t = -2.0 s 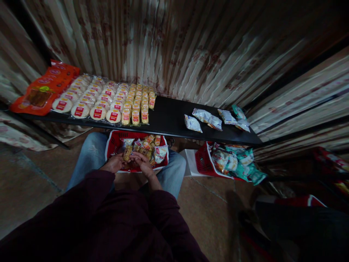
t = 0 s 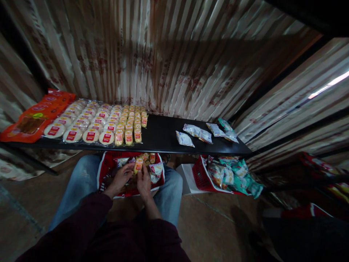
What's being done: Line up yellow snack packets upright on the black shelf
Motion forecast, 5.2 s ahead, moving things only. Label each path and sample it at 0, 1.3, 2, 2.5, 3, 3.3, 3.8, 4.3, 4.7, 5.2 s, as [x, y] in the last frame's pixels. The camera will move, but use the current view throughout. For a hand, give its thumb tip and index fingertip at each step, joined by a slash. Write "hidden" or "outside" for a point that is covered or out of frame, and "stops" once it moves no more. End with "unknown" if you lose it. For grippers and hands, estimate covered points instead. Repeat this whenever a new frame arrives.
yellow snack packet with red label: [139, 166] [152, 134] [148, 126] [146, 125] stops
left hand: [135, 172]/[135, 166] [151, 143]/[153, 138] [152, 134]/[151, 129] [151, 130]/[153, 124] unknown
right hand: [140, 170]/[141, 162] [152, 139]/[154, 133] [150, 132]/[150, 126] [149, 130]/[147, 127] [150, 130]/[149, 125] [148, 129]/[148, 123] [150, 127]/[147, 119] [152, 116]/[150, 115] [152, 114]/[148, 114] [157, 119]/[153, 119]

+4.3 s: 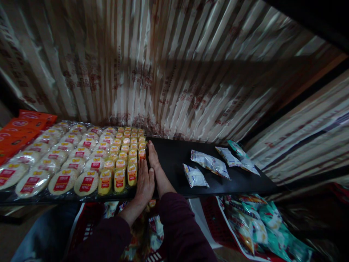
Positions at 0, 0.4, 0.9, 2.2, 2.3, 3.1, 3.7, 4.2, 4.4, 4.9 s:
yellow snack packet with red label: hidden hidden hidden [126, 242] [124, 245] [112, 241] [117, 242] [121, 242] [121, 237] [120, 233]
left hand: [151, 169]/[145, 160] [151, 169]/[145, 160] [152, 174]/[148, 164] outside outside [104, 238]/[103, 236] [106, 253]/[112, 232] [117, 246]/[115, 241] [116, 245]/[112, 242] [116, 256]/[111, 247]
right hand: [151, 144]/[148, 141] [150, 142]/[146, 140] [156, 150]/[152, 147] [134, 238]/[129, 233] [131, 240]/[127, 236] [124, 247]/[122, 232] [130, 238]/[131, 225] [131, 236]/[134, 221] [129, 238]/[135, 219] [125, 243]/[125, 232]

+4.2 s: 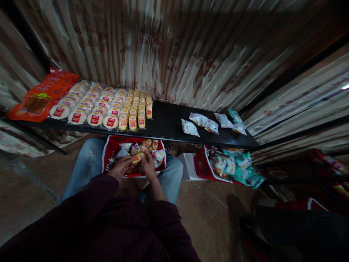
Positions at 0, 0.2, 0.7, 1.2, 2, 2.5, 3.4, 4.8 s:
yellow snack packet with red label: [137, 159] [137, 156] [136, 154] [135, 155] [134, 155] [131, 157] [130, 156] [137, 155]
right hand: [143, 156]/[144, 152] [142, 157]/[145, 150] [139, 160]/[139, 156] [138, 161]/[138, 156] [138, 161]/[135, 157] [137, 161]/[134, 158] [134, 162]/[131, 159] [137, 160]/[137, 156]

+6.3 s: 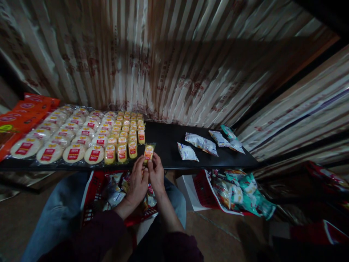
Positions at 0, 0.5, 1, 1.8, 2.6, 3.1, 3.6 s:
yellow snack packet with red label: [148, 154] [147, 144] [143, 141] stops
left hand: [145, 168]/[146, 157] [148, 157]/[149, 149] [148, 152]/[147, 144] [149, 153]/[147, 144] [149, 151]/[146, 142] [149, 152]/[146, 143] [143, 175]/[147, 163]
right hand: [150, 160]/[152, 152] [148, 150]/[148, 144] [146, 147]/[145, 142] [146, 148]/[145, 142] [146, 148]/[144, 141] [146, 149]/[144, 141] [145, 159]/[143, 153]

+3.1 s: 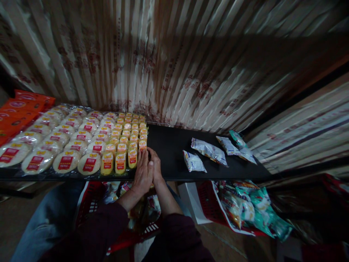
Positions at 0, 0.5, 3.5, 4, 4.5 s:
left hand: [151, 163]/[148, 151] [144, 191]/[148, 176] unknown
right hand: [148, 157]/[145, 148] [147, 170]/[144, 162] unknown

